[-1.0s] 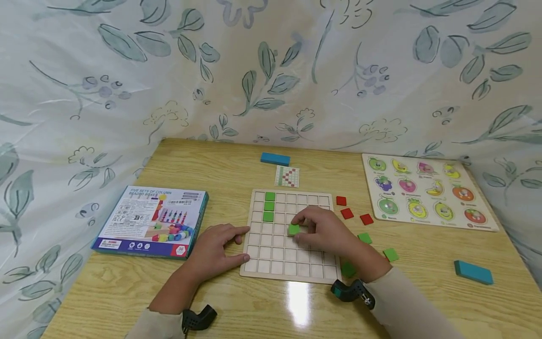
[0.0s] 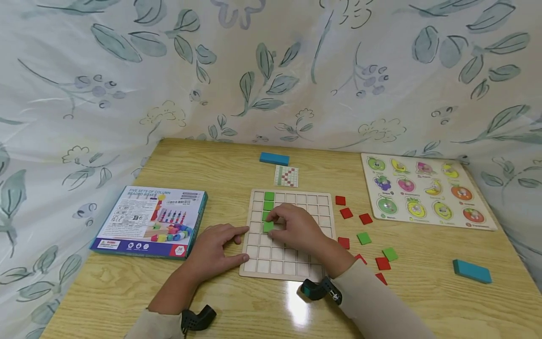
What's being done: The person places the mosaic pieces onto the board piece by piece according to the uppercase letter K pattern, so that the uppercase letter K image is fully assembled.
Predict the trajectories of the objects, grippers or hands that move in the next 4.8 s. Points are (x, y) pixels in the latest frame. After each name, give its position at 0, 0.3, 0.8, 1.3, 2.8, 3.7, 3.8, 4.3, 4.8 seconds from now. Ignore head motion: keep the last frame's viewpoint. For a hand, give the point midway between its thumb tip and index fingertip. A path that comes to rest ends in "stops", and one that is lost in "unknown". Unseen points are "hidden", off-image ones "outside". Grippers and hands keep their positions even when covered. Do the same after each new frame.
right hand: (269, 229) (268, 230) (268, 230) (268, 230) (277, 228) (309, 230) (312, 231) (332, 232) (354, 233)

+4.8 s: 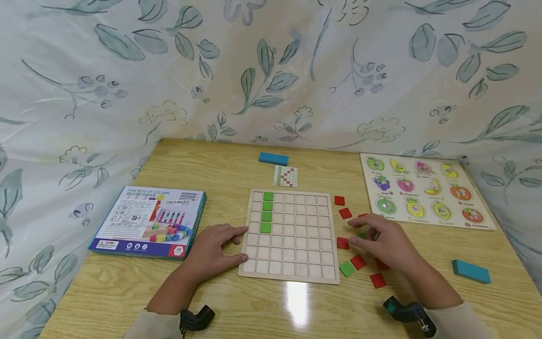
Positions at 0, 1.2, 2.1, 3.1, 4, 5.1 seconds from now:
green square mosaic tile: (362, 236) (364, 239) (360, 236) (328, 232) (298, 236) (271, 240)
right hand: (352, 234) (364, 241) (360, 238) (325, 235) (296, 239) (269, 242)

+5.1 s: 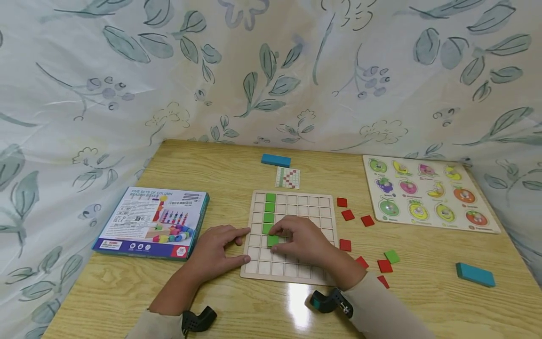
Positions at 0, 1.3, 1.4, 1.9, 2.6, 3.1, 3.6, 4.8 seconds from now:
right hand: (271, 243) (265, 243) (265, 243) (265, 243) (265, 243) (265, 243) (265, 244) (283, 242)

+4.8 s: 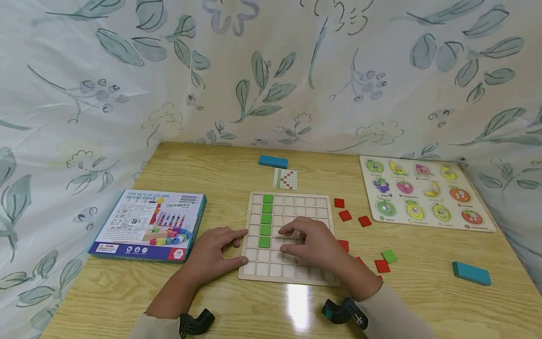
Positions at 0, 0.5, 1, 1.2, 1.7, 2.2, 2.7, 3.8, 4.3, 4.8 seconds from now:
green square mosaic tile: (389, 256) (389, 256) (389, 256) (389, 256) (389, 256) (389, 257) (389, 256) (364, 243) (329, 243) (296, 249)
right hand: (281, 243) (314, 239) (356, 236) (373, 237) (389, 252) (389, 257) (389, 257) (364, 244) (331, 246) (296, 252)

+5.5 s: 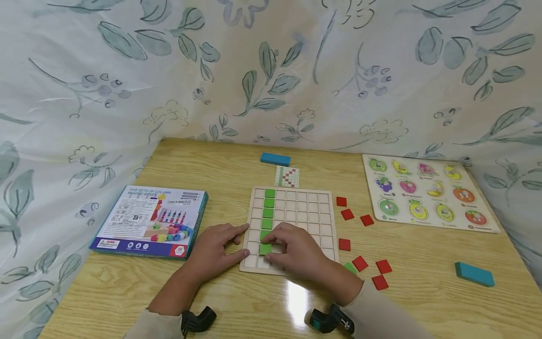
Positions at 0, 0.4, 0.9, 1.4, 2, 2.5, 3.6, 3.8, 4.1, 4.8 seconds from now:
green square mosaic tile: (351, 267) (351, 267) (351, 267) (351, 267) hidden hidden (351, 272) (351, 272) (349, 270) (332, 260)
right hand: (265, 253) (265, 252) (263, 253) (265, 253) (283, 258) (318, 265) (347, 277) (347, 277) (346, 273) (328, 263)

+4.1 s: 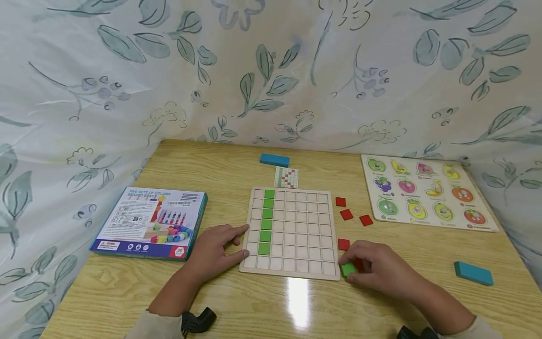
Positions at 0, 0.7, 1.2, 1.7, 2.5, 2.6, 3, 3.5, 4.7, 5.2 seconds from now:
green square mosaic tile: (348, 269) (331, 260) (311, 255) (289, 254) (269, 259) (266, 260) stops
right hand: (345, 273) (328, 263) (307, 260) (286, 258) (264, 263) (262, 264) (259, 266) (261, 262) (285, 259) (309, 262)

